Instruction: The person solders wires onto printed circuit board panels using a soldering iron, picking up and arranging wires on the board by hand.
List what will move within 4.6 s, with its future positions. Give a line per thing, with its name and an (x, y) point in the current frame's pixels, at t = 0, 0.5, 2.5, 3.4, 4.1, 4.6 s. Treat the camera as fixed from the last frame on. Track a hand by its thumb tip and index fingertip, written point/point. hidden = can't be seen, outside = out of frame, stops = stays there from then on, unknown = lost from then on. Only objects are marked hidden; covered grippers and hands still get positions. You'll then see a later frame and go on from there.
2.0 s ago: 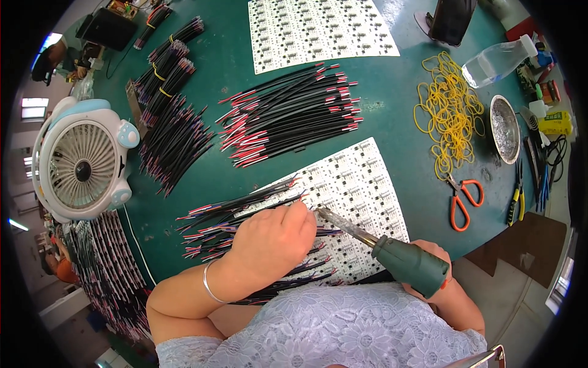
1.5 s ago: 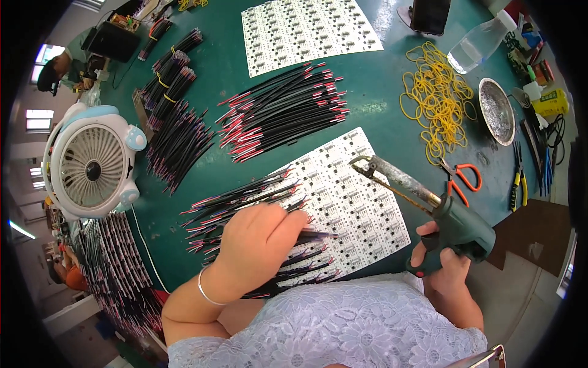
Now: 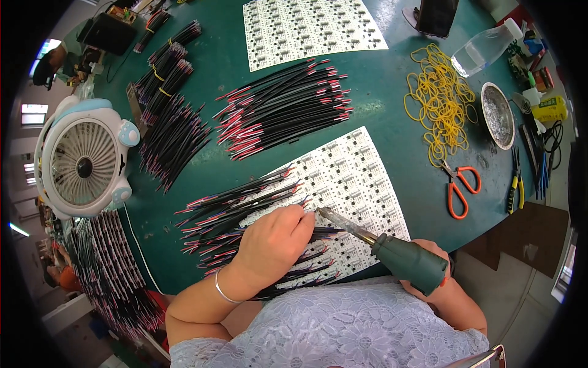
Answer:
green soldering gun: (395, 252) (410, 252) hidden (410, 257) (398, 258) (441, 249)
small bunch of black wires: (316, 233) (315, 232) (310, 226) (319, 238) (321, 238) (324, 252)
left hand: (302, 232)/(310, 217) (300, 232)/(309, 217) (294, 226)/(305, 215) (300, 237)/(311, 223) (300, 238)/(309, 224) (303, 249)/(317, 235)

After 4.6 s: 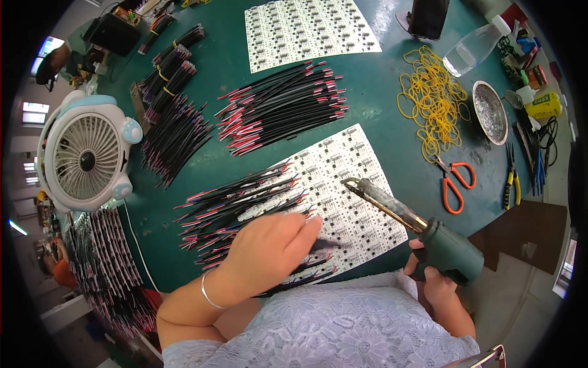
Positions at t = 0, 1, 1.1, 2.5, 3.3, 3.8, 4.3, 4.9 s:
green soldering gun: (437, 241) (400, 257) (399, 257) (400, 260) (427, 210) (431, 240) (408, 274) (399, 271)
small bunch of black wires: (320, 245) (315, 248) (315, 247) (314, 248) (324, 258) stops
left hand: (299, 242)/(313, 227) (302, 239)/(312, 227) (302, 239)/(311, 226) (299, 239)/(313, 228) (311, 249)/(324, 235) (309, 258)/(319, 249) (304, 251)/(320, 239) (306, 250)/(320, 237)
right hand: (421, 270)/(416, 242) (394, 283)/(394, 269) (394, 283)/(394, 268) (398, 284)/(397, 267) (398, 243)/(399, 211) (396, 265)/(395, 252) (397, 290)/(400, 279) (392, 285)/(394, 277)

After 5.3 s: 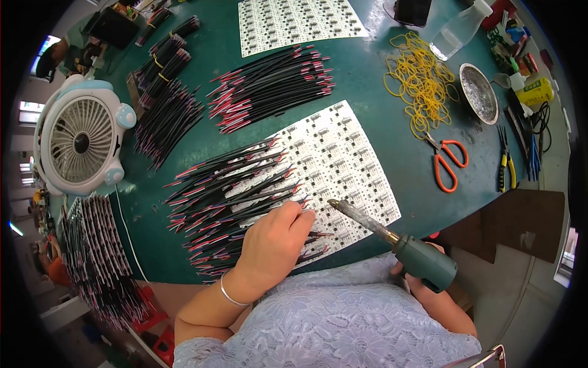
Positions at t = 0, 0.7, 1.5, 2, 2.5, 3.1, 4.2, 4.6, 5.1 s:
green soldering gun: (411, 252) (401, 254) (399, 258) (436, 253) (405, 264) (396, 264) (397, 265) (410, 263) (423, 210)
left hand: (296, 229)/(310, 216) (298, 229)/(310, 218) (304, 232)/(311, 221) (309, 242)/(311, 223) (302, 241)/(313, 231) (305, 241)/(314, 230) (306, 242)/(317, 233) (305, 245)/(313, 233) (231, 249)/(238, 234)
right hand: (398, 271)/(397, 257) (393, 270)/(394, 256) (394, 275)/(393, 266) (422, 271)/(418, 255) (399, 286)/(397, 273) (393, 285)/(396, 268) (396, 284)/(394, 273) (397, 289)/(395, 271) (430, 242)/(400, 213)

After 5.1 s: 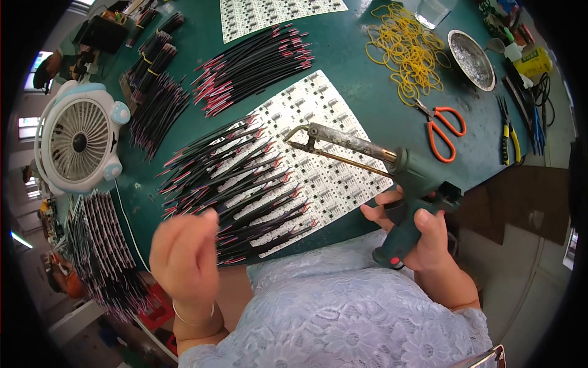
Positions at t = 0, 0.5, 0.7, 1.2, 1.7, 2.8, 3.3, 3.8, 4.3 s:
green soldering gun: (413, 179) (419, 241) (405, 244) (398, 247) (417, 244) (439, 169) (411, 136) (422, 132) (418, 128)
white circuit board panel with wires: (294, 160) (294, 160) (294, 160) (294, 160) (294, 160) (294, 160) (280, 172) (288, 164) (288, 164)
left hand: (209, 228)/(211, 210) (299, 226)/(309, 217) (299, 227)/(308, 217) (300, 227)/(306, 218) (299, 227)/(307, 219) (298, 226)/(304, 218) (244, 259)/(254, 248) (252, 69)/(253, 50) (267, 65)/(270, 53)
right hand: (423, 214)/(389, 184) (409, 264)/(406, 241) (397, 266)/(396, 253) (396, 264)/(392, 254) (406, 264)/(404, 254) (442, 203)/(416, 168) (414, 164)/(395, 141) (429, 156)/(407, 139) (426, 155)/(405, 139)

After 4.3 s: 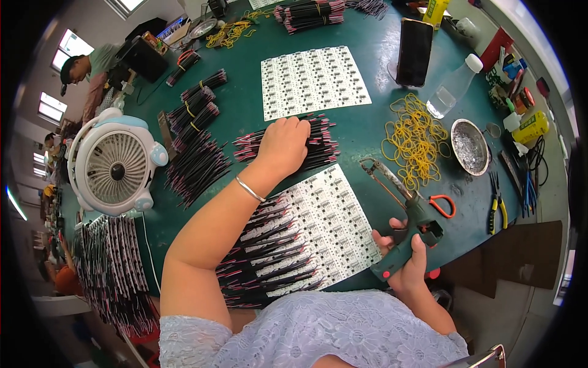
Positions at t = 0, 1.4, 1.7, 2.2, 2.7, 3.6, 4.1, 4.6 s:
green soldering gun: (414, 213) (419, 218) (418, 212) (459, 174) (406, 202) (375, 223) (374, 226) (383, 221)
handful of black wires with red and white tips: (289, 133) (214, 142) (190, 179) (218, 143) (260, 213) stops
left hand: (298, 144)/(303, 135) (229, 130)/(227, 127) (186, 159)/(188, 151) (238, 132)/(233, 122) (288, 212)/(295, 198) (284, 217)/(295, 199) (282, 214)/(294, 199) (283, 212)/(296, 196)
right hand: (417, 236)/(403, 221) (419, 233)/(404, 218) (419, 231)/(406, 216) (460, 208)/(444, 179) (401, 228)/(390, 204) (378, 241)/(372, 223) (377, 247)/(371, 234) (377, 241)/(378, 223)

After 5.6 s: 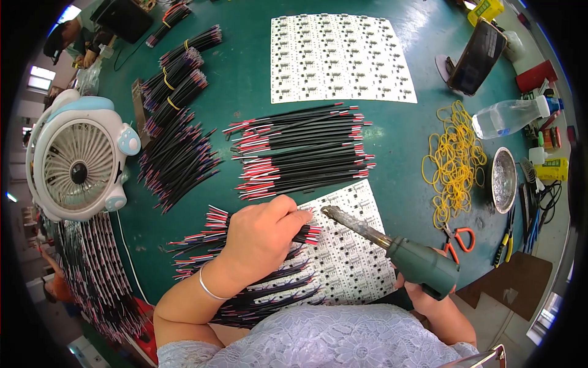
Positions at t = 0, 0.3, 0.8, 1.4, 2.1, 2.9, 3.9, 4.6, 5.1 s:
green soldering gun: (406, 256) (401, 256) (408, 260) (430, 257) (405, 269) (406, 271) (410, 270) (401, 273) (436, 269)
handful of black wires with red and white tips: (262, 226) (262, 225) (262, 225) (263, 249) (266, 246) (266, 247) (266, 245) (267, 243) (263, 248)
left hand: (286, 229)/(308, 215) (291, 226)/(306, 218) (293, 227)/(306, 219) (297, 245)/(302, 239) (300, 242)/(309, 231) (301, 243)/(310, 231) (298, 242)/(312, 232) (304, 242)/(311, 233) (290, 253)/(310, 237)
right hand: (399, 282)/(397, 266) (393, 281)/(393, 264) (395, 287)/(394, 274) (418, 288)/(414, 250) (396, 288)/(398, 267) (399, 290)/(398, 273) (399, 290)/(401, 271) (396, 293)/(396, 273) (421, 294)/(416, 268)

